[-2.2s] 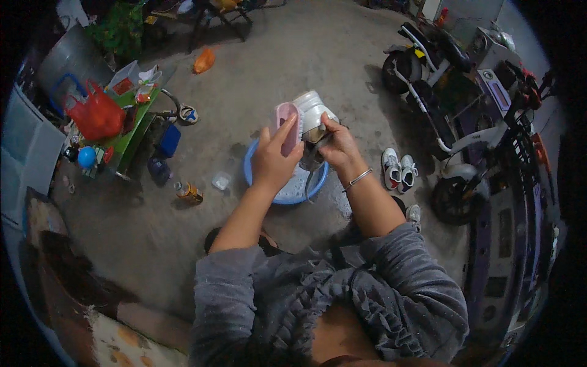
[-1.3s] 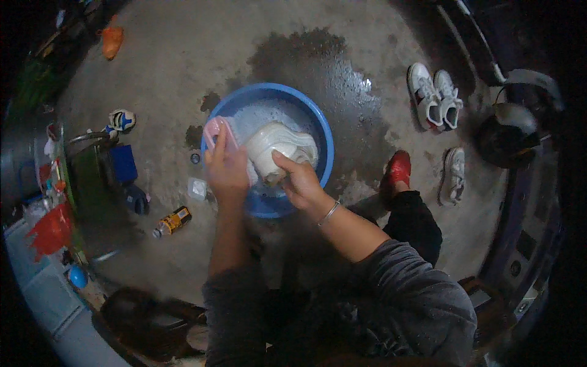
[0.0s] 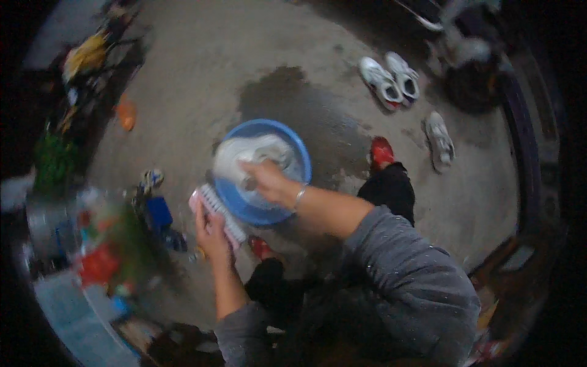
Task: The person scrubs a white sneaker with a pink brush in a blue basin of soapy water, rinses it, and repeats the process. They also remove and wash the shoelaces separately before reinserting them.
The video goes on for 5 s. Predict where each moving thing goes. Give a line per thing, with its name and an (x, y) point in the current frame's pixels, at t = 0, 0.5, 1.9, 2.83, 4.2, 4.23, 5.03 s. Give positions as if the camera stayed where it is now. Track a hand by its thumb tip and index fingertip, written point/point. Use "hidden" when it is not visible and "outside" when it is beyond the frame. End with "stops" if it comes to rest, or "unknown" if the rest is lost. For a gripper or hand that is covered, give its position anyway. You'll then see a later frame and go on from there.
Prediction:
white chunky sneaker: (249, 156) (228, 177) (248, 159) (236, 163) (237, 171) (237, 171) (216, 167)
pink scrub brush: (216, 215) (209, 278) (230, 181) (227, 185) (213, 201) (213, 201) (218, 210)
left hand: (219, 215)/(201, 202) (215, 278)/(189, 263) (248, 189)/(226, 174) (249, 199)/(225, 183) (216, 198)/(200, 192) (216, 197)/(200, 192) (211, 209)/(201, 198)
right hand: (240, 161)/(237, 160) (221, 168)/(219, 160) (246, 161)/(245, 161) (245, 151)/(240, 159) (243, 145)/(233, 152) (242, 145)/(233, 152) (211, 188)/(214, 175)

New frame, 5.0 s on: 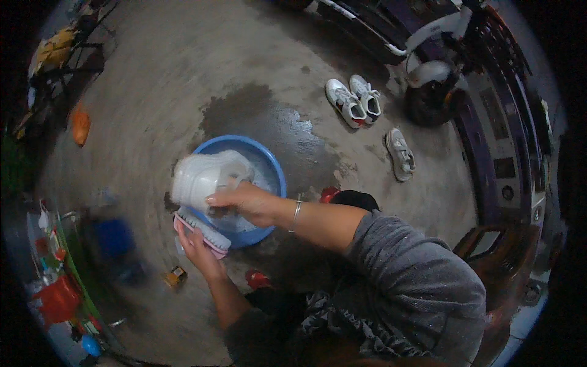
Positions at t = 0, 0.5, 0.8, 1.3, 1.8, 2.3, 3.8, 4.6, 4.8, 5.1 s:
white chunky sneaker: (211, 179) (220, 174) (231, 154) (221, 166) (237, 164) (253, 171) (259, 172) (255, 158) (254, 166) (256, 165)
pink scrub brush: (203, 232) (218, 228) (210, 204) (197, 187) (242, 192) (242, 181) (221, 218) (252, 185) (250, 206) (244, 204)
left hand: (197, 231)/(181, 219) (222, 225)/(196, 212) (232, 215)/(202, 193) (215, 199)/(196, 177) (257, 206)/(244, 186) (258, 195)/(246, 176) (233, 219)/(222, 205) (267, 199)/(258, 182) (258, 221)/(250, 206) (250, 205)/(242, 198)
right hand: (210, 203)/(205, 189) (212, 212)/(213, 198) (228, 173)/(225, 160) (215, 163)/(215, 161) (236, 150)/(236, 149) (246, 147)/(244, 150) (256, 151)/(257, 153) (255, 147)/(257, 147) (256, 153)/(259, 152) (258, 151)/(260, 152)

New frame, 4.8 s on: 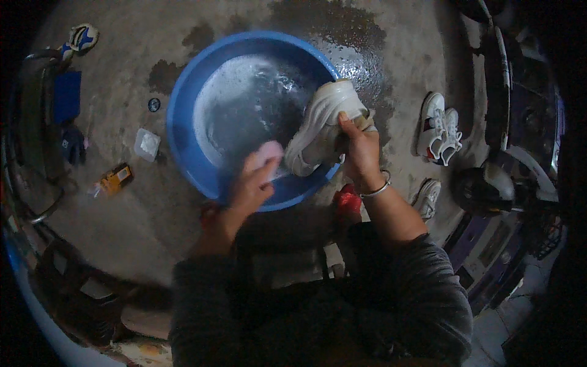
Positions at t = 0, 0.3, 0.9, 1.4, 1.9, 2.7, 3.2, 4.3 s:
white chunky sneaker: (326, 126) (328, 126) (326, 124) (336, 123) (331, 126) (341, 102) (374, 145) (310, 234)
pink scrub brush: (270, 159) (261, 147) (276, 147) (282, 122) (267, 157) (243, 130) (213, 200) hidden
left hand: (264, 181)/(269, 159) (266, 152)/(261, 134) (283, 171)/(284, 147) (298, 140)/(288, 111) (280, 163)/(278, 137) (264, 149)/(252, 122) (262, 236)/(244, 210) (282, 253)/(261, 222)
right hand: (345, 114)/(345, 113) (348, 113)/(347, 114) (349, 112)/(348, 113) (354, 113)/(353, 109) (356, 113)/(357, 116) (380, 90)/(373, 88) (440, 146)/(426, 134) (402, 265)/(395, 235)

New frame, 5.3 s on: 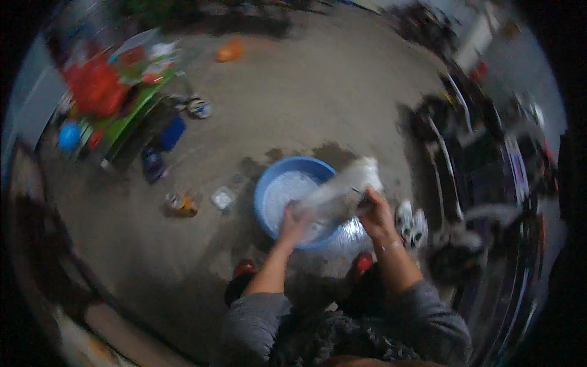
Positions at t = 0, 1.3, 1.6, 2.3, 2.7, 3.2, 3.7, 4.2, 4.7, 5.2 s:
white chunky sneaker: (341, 193) (359, 135) (451, 63) (470, 76) (466, 67) (442, 38) (428, 29) (394, 2) outside outside
left hand: (307, 211)/(290, 203) (332, 160)/(331, 166) (343, 156)/(334, 168) (333, 83)/(327, 88) (366, 14)/(362, 18) (308, 20)/(304, 23) outside outside outside outside
right hand: (368, 188)/(362, 186) (369, 146)/(359, 147) (459, 74)/(456, 74) (480, 81)/(477, 82) (477, 70)/(474, 71) (452, 40)/(450, 41) (434, 28)/(432, 30) (403, 1)/(402, 2) outside outside

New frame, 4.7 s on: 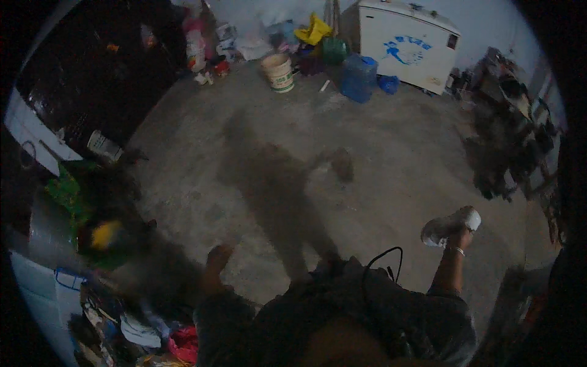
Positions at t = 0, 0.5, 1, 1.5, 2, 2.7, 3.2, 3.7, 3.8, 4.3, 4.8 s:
white chunky sneaker: (450, 227) (395, 148) (364, 113) (345, 86) (330, 79) (289, 68) (297, 67) (298, 56) (286, 55) (274, 44) (279, 47)
cream plastic bucket: (278, 72) (278, 72) (278, 72) (278, 72) (278, 72) (263, 61) (246, 64) hidden hidden hidden hidden
left hand: (225, 258)/(225, 250) (190, 203)/(191, 203) (202, 134)/(199, 137) (225, 82)/(223, 84) (260, 61)/(261, 60) (258, 51)/(257, 54) (237, 57)/(237, 58) unknown
right hand: (457, 219)/(456, 218) (412, 146)/(411, 146) (372, 107)/(375, 110) (350, 81)/(352, 85) (337, 71)/(338, 75) (293, 60)/(296, 62) (300, 61)/(303, 65) (299, 46)/(301, 51) (290, 43)/(292, 48) (276, 35)/(279, 40) (277, 35)/(281, 40)

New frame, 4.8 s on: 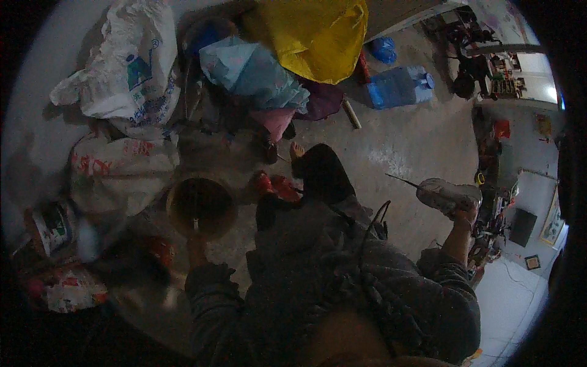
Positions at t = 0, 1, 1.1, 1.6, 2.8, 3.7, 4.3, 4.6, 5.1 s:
white chunky sneaker: (449, 196) (444, 184) (435, 183) (436, 173) (446, 187) (427, 140) (434, 153) (432, 157) (429, 160)
right hand: (469, 202)/(464, 197) (464, 182)/(461, 182) (460, 178)/(457, 179) (458, 177)/(453, 181) (462, 186)/(458, 186) (445, 142)/(439, 140) (449, 156)/(442, 154) (449, 160)/(443, 157) (441, 165)/(436, 163)

